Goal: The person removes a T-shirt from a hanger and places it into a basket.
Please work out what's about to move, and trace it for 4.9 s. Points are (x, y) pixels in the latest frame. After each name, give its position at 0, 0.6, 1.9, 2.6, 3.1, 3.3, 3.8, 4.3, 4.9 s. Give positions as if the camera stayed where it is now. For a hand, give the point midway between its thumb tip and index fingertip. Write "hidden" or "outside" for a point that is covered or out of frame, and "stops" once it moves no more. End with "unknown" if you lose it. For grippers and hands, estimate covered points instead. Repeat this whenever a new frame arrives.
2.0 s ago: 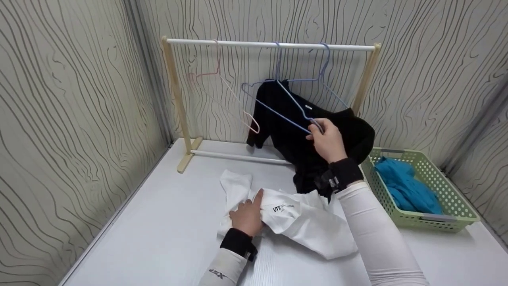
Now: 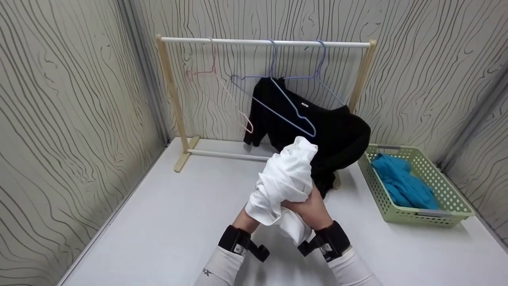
white T-shirt: (284, 184) (305, 176) (408, 152) (420, 157) (413, 169) (413, 170) (414, 171) (412, 168) (420, 174)
left hand: (298, 180) (256, 184) unknown
right hand: (292, 196) (312, 189) (407, 162) (436, 159) (420, 178) (419, 182) (420, 184) (423, 180) (394, 133)

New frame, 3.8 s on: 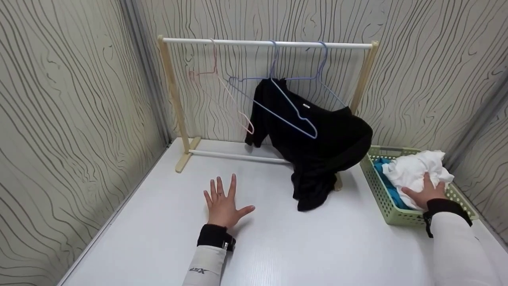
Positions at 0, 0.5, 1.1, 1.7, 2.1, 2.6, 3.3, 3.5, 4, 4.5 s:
black T-shirt with red print: (310, 141) (310, 141) (310, 141) (307, 143) (307, 144) (318, 142) (326, 185) (329, 189) (338, 199) (314, 201)
blue wire hanger: (319, 97) (319, 97) (319, 97) (313, 99) (312, 100) (335, 89) (342, 158) (345, 163) (338, 169) (299, 186)
right hand: (422, 186) (425, 182) (396, 134) (347, 129) (346, 130) (371, 136) (388, 189) (394, 195) (398, 203) (373, 215)

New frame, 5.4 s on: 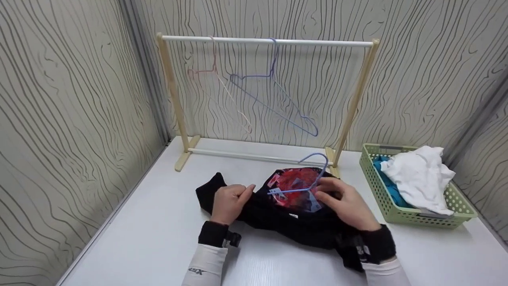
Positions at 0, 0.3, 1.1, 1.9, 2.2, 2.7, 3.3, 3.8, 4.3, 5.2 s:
blue wire hanger: (306, 202) (307, 206) (325, 191) (415, 160) (427, 167) (384, 160) (333, 202) (313, 212) (294, 199) (304, 181)
left hand: (251, 201) (252, 200) (238, 194) (239, 196) (236, 196) (234, 198) (259, 181) (272, 211) (254, 203) (244, 182)
right hand: (322, 193) (312, 200) (355, 187) (437, 182) (456, 183) (421, 176) (338, 193) (312, 202) (334, 206) (363, 202)

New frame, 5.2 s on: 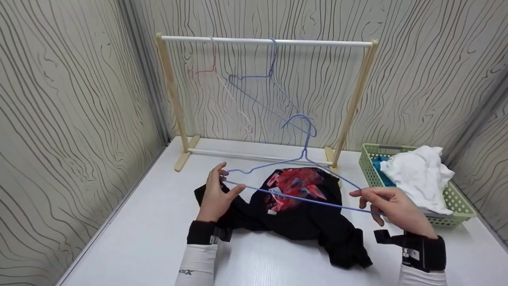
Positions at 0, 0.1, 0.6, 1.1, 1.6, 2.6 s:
blue wire hanger: (303, 181) (311, 176) (347, 136) (372, 114) (336, 94) (321, 98)
left hand: (244, 181) (246, 183) (275, 213) (276, 225) (266, 224) (258, 203)
right hand: (362, 201) (369, 200) (398, 182) (405, 164) (369, 122) unknown

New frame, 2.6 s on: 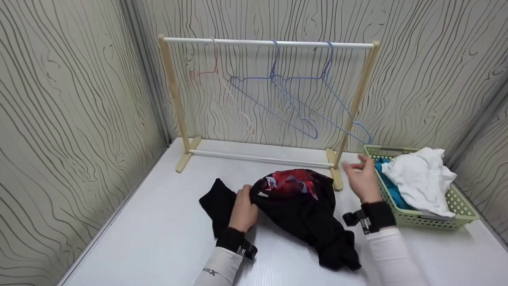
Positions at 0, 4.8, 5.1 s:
black T-shirt with red print: (291, 210) hidden (430, 167)
left hand: (259, 204) (238, 191) (241, 193)

